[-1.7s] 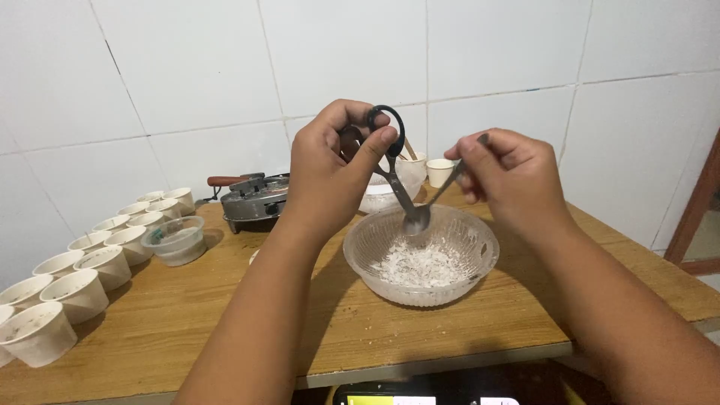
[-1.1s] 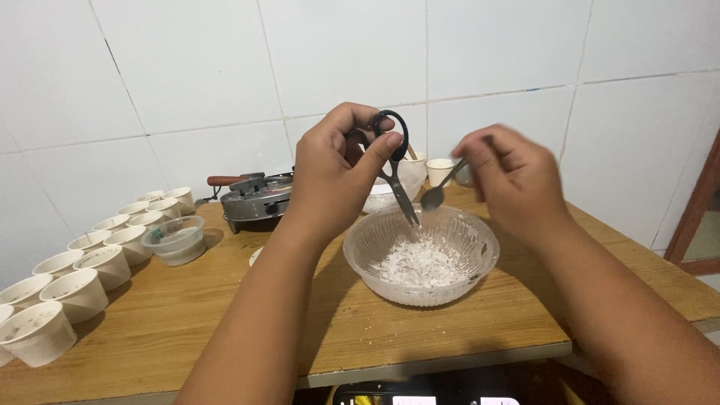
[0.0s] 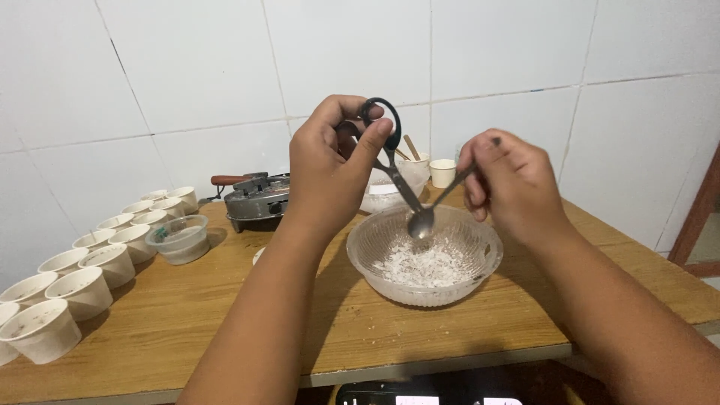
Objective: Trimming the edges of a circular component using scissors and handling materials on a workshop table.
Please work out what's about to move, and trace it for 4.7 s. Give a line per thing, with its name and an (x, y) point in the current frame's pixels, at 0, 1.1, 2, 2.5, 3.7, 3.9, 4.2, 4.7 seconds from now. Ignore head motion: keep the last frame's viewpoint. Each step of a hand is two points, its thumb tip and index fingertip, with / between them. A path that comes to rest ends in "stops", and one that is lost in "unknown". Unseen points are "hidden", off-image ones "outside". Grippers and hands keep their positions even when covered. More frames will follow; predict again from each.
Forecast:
black-handled scissors: (388, 166) (381, 159) (429, 209) (425, 174) (478, 148) (478, 148) (476, 150) (383, 128)
small metal spoon: (448, 189) (473, 173) (452, 143) (437, 121) (252, 126) (256, 139) hidden hidden
left hand: (386, 122)/(381, 119) (370, 117)/(362, 114) (448, 164)/(446, 159) (435, 140)/(430, 129) (252, 124)/(261, 129) (261, 134)/(268, 145) (257, 135)/(245, 134) (317, 141)/(317, 70)
right hand: (475, 141)/(459, 169) (530, 112)/(497, 145) (492, 142)/(464, 149) (416, 216)/(417, 176) (444, 165)/(444, 158) (444, 165)/(444, 158) (444, 165)/(442, 157) (381, 153)/(384, 163)

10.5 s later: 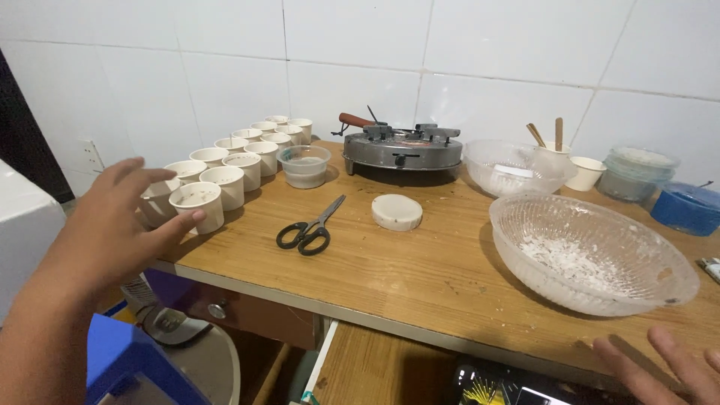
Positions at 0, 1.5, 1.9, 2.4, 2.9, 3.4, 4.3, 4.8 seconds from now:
black-handled scissors: (315, 226) (334, 225) (345, 228) (364, 228) stops
white wax disc with dark speckled centre: (396, 211) (396, 211) (396, 211) (396, 211) (396, 211) (396, 211) (511, 169) (523, 158)
left hand: (196, 217)/(171, 176) (338, 260)/(320, 239) (340, 260)/(331, 242) (360, 257)/(339, 222) (436, 239)/(426, 142) (448, 254)/(426, 142) (542, 203)/(511, 103) (536, 122)/(556, 152)
right hand: (586, 403)/(598, 341) outside outside/(706, 204) (676, 216)/(659, 172) (687, 205)/(674, 164) (678, 209)/(670, 166) (679, 215)/(666, 171) (686, 206)/(669, 171)

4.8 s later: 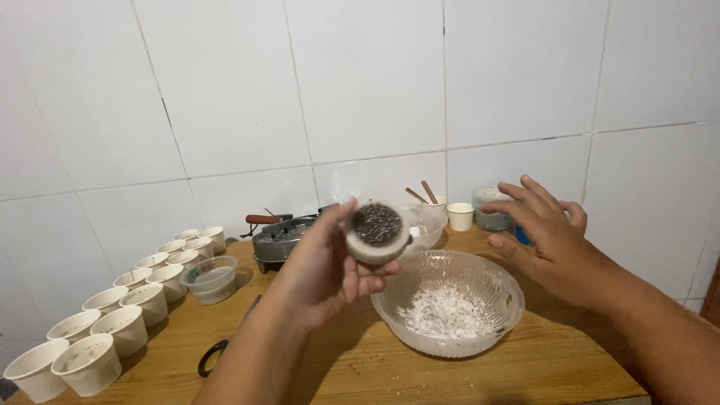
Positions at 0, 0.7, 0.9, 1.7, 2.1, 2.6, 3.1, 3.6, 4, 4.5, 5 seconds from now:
black-handled scissors: (225, 343) (225, 343) (197, 349) (239, 357) (252, 373) (244, 331) (226, 294) (353, 217) (368, 200) (392, 182) (408, 192)
white wax disc with dark speckled centre: (377, 231) (201, 282) (201, 289) (195, 299) (197, 300) (201, 301) (232, 275) (381, 208) (393, 198) (411, 195) (422, 211)
left hand: (359, 210)/(391, 224) (182, 276)/(204, 278) (183, 286)/(205, 286) (182, 293)/(202, 285) (185, 291)/(205, 283) (188, 292)/(203, 282) (219, 267)/(237, 258) (364, 197)/(373, 179) (370, 178)/(381, 172) (398, 165)/(408, 171) (412, 177)/(422, 194)
right hand: (492, 239)/(480, 214) outside/(294, 400) outside/(225, 363) (271, 358)/(268, 340) (261, 367)/(290, 350) (258, 351)/(282, 346) (246, 323)/(265, 317) (374, 255)/(366, 242) (476, 377)/(421, 346) (457, 343)/(439, 243) (445, 232)/(448, 194)

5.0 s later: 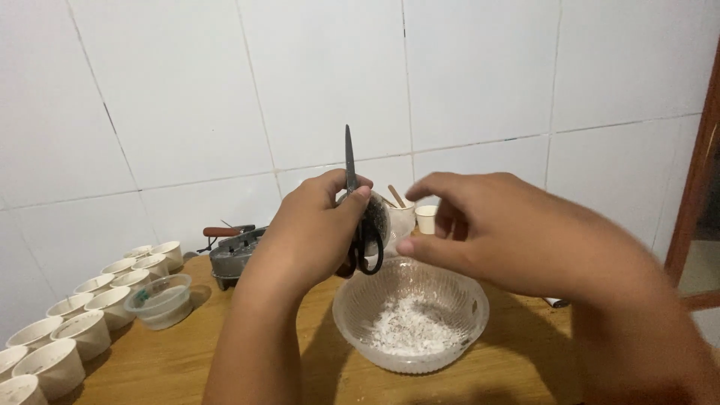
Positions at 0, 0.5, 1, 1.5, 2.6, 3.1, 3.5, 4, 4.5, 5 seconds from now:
black-handled scissors: (356, 205) (373, 199) (370, 203) (345, 197) (348, 248) (366, 191) (364, 186) (369, 190) (410, 169) (434, 168)
white wax disc with dark speckled centre: (375, 223) (388, 213) (384, 216) (364, 210) (361, 272) (395, 203) (390, 196) (387, 210) (388, 198) (385, 196)
left hand: (364, 186)/(376, 203) (383, 185)/(396, 203) (377, 187)/(390, 209) (352, 182)/(365, 192) (365, 244)/(368, 264) (378, 176)/(396, 174) (368, 171)/(379, 165) (377, 172)/(383, 168) (379, 156)/(385, 175) (381, 195)/(375, 163)
right hand: (399, 244)/(404, 202) (382, 249)/(374, 218) (383, 254)/(388, 236) (386, 215)/(376, 187) (422, 220)/(422, 246) (388, 245)/(370, 165) (377, 239)/(368, 167) (382, 232)/(367, 199) (426, 195)/(416, 169) (438, 198)/(431, 167)

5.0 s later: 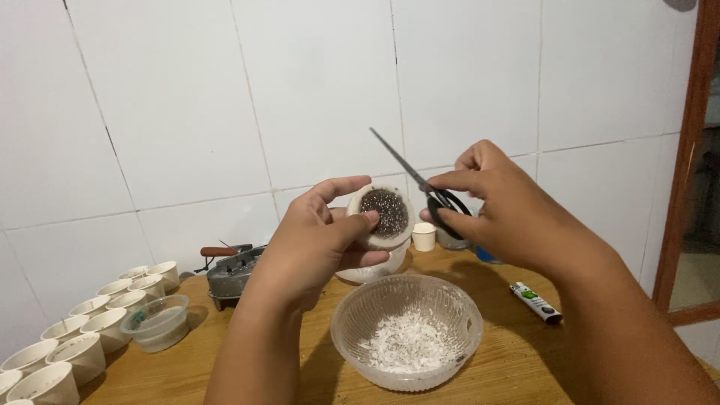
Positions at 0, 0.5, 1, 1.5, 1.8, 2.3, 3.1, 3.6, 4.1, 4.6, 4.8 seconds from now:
black-handled scissors: (426, 189) (448, 205) (452, 185) (450, 181) (408, 209) (414, 222) (425, 242) (421, 243) (420, 233) (440, 275) (451, 277)
white wax disc with dark speckled centre: (380, 216) (379, 215) (375, 211) (369, 212) (357, 212) (377, 217) (390, 243) (385, 244) (371, 224) (362, 256) (359, 240)
left hand: (376, 215)/(370, 185) (370, 215)/(372, 195) (366, 207)/(366, 195) (360, 194)/(365, 190) (349, 187)/(359, 189) (373, 210)/(380, 195) (390, 244)/(393, 213) (382, 244)/(387, 215) (366, 223)/(380, 205) (367, 265)/(347, 276) (359, 238)/(353, 251)
right hand: (430, 217)/(423, 188) (463, 234)/(438, 209) (442, 215)/(439, 192) (423, 195)/(440, 189) (394, 248)/(411, 232) (421, 267)/(425, 247) (441, 276)/(431, 258) (450, 273)/(440, 258) (453, 266)/(437, 264) (460, 320)/(443, 308) (458, 332)/(468, 306)

